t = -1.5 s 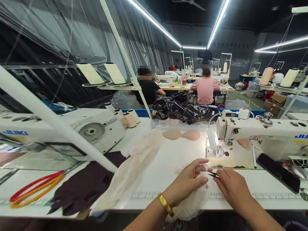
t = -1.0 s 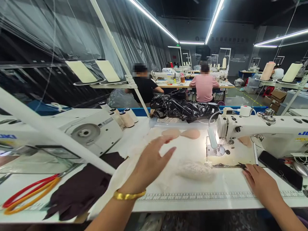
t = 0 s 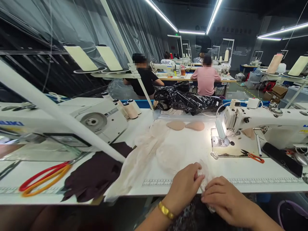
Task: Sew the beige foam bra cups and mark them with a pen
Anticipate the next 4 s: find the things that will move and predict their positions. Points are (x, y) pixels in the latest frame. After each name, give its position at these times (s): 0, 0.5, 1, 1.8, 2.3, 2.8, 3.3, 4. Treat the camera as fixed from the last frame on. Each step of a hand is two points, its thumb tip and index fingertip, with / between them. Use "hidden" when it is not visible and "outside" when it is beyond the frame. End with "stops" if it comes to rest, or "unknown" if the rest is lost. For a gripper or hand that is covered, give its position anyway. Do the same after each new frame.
cream lace fabric piece: (206, 183) (208, 192) (209, 175) (212, 146) (218, 149) (229, 184) (227, 188) (209, 146)
beige foam bra cup: (195, 126) (195, 126) (195, 126) (199, 126) (202, 143) (215, 167) (217, 180) (208, 143)
left hand: (202, 176)/(201, 171) (213, 178)/(206, 176) (202, 167)/(202, 160) (205, 117)/(202, 114) (198, 134)/(194, 130) (205, 162)/(201, 166) (212, 172)/(207, 154) (203, 150)/(203, 155)
right hand: (212, 204)/(199, 205) (210, 176)/(209, 167) (224, 165)/(224, 160) (222, 149)/(221, 148) (230, 151)/(229, 148) (227, 150)/(227, 148) (226, 166)/(220, 155) (219, 153)/(214, 154)

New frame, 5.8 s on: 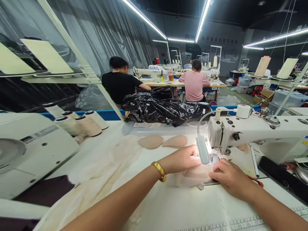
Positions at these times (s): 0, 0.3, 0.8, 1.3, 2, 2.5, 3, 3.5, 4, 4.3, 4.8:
cream lace fabric piece: (189, 177) (189, 178) (187, 166) (183, 166) (181, 166) (180, 166) (180, 166) (184, 158) (186, 152) stops
beige foam bra cup: (197, 173) (197, 174) (206, 172) (207, 173) (207, 173) (207, 175) (208, 174) hidden hidden hidden hidden
left hand: (197, 162)/(195, 159) (196, 156)/(197, 157) (200, 172)/(200, 181) (202, 173)/(202, 182) (201, 170)/(201, 179) (202, 170)/(201, 179) (206, 171)/(206, 177) (207, 168)/(207, 171) (209, 164)/(209, 166) (210, 163)/(207, 170) (207, 160)/(205, 165)
right hand: (223, 175)/(212, 180) (223, 175)/(212, 180) (223, 174)/(213, 179) (221, 175)/(212, 178) (216, 174)/(216, 184) (215, 169)/(215, 178) (215, 169)/(216, 180) (217, 171)/(212, 174) (219, 170)/(215, 174) (219, 169)/(216, 175) (218, 168)/(213, 171)

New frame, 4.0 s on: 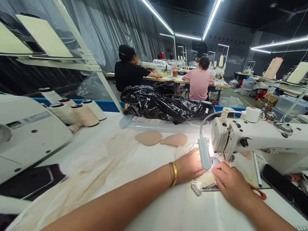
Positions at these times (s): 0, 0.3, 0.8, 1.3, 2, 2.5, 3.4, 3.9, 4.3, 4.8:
cream lace fabric piece: (185, 153) (185, 152) (185, 152) (191, 167) outside outside outside (210, 209) stops
beige foam bra cup: hidden hidden hidden (197, 169) outside (202, 230) (217, 212) (211, 186) (212, 184) (212, 183)
left hand: (208, 168)/(208, 170) (210, 167)/(205, 174) (206, 163)/(204, 168) (201, 207)/(208, 195) (186, 218)/(193, 208) (191, 202)/(192, 205) outside (198, 194)/(203, 203) unknown
right hand: (219, 175)/(214, 180) (219, 174)/(215, 180) (218, 173)/(212, 176) (207, 179)/(208, 167) outside/(209, 208) (210, 227)/(214, 191) (222, 194)/(215, 193) (223, 176)/(212, 179) (224, 174)/(212, 174) (224, 174)/(213, 176)

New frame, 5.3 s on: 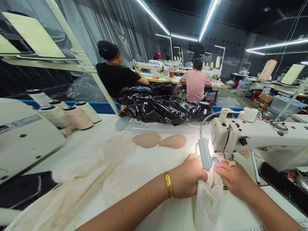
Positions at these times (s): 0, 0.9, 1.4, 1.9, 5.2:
cream lace fabric piece: (208, 200) (209, 192) (209, 184) (208, 178) (208, 172)
left hand: (202, 185)/(202, 190) (200, 181)/(203, 182) (203, 176)/(205, 176) (197, 179)/(203, 175) (200, 170)/(205, 175)
right hand: (224, 173)/(214, 174) (225, 174)/(220, 183) (228, 167)/(223, 169) (220, 180)/(214, 175) (225, 166)/(222, 166)

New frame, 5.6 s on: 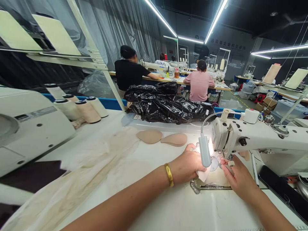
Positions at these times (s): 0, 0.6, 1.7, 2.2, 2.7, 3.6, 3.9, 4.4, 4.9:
cream lace fabric piece: (207, 172) (207, 172) (208, 175) (203, 156) (195, 150) (198, 146) stops
beige foam bra cup: (204, 175) (204, 174) (201, 159) (200, 149) (196, 147) (200, 146) stops
cream lace fabric piece: (128, 176) (128, 176) (128, 176) (128, 176) (128, 176) (168, 215) (166, 223) (174, 211) (172, 228)
beige foam bra cup: (150, 135) (150, 135) (150, 135) (150, 135) (150, 135) (150, 135) (150, 135) (157, 138) (175, 180)
left hand: (199, 169)/(203, 175) (199, 171)/(203, 175) (207, 185)/(201, 187) unknown
right hand: (225, 166)/(220, 164) (225, 166)/(222, 166) (219, 182)/(215, 187) (218, 175)/(211, 174) (220, 171)/(216, 169) (184, 190)/(185, 187) (184, 186)/(188, 189) (186, 179)/(189, 184) (187, 180)/(187, 182)

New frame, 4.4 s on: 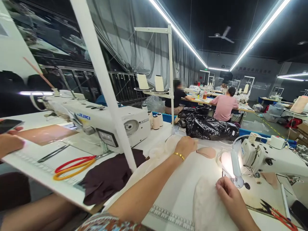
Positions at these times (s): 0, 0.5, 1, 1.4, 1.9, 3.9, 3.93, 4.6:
cream lace fabric piece: (208, 205) (208, 216) (216, 215) (211, 184) (218, 185) (213, 162) (213, 162) (224, 182)
beige foam bra cup: (193, 146) (204, 185) (215, 196) (214, 184) (226, 188) hidden hidden (224, 182)
left hand: (203, 140)/(201, 136) (203, 180)/(197, 178) (215, 197)/(211, 189) (210, 189)/(202, 186) (221, 191)/(217, 195) (229, 183)/(229, 182) (230, 182)/(229, 181) (223, 191)/(228, 191)
right hand: (216, 183)/(218, 190) (219, 182)/(217, 187) (231, 191)/(228, 192) (230, 195)/(223, 194) (238, 195)/(229, 193) (243, 189)/(236, 189) (243, 189)/(236, 189) (231, 186)/(227, 178)

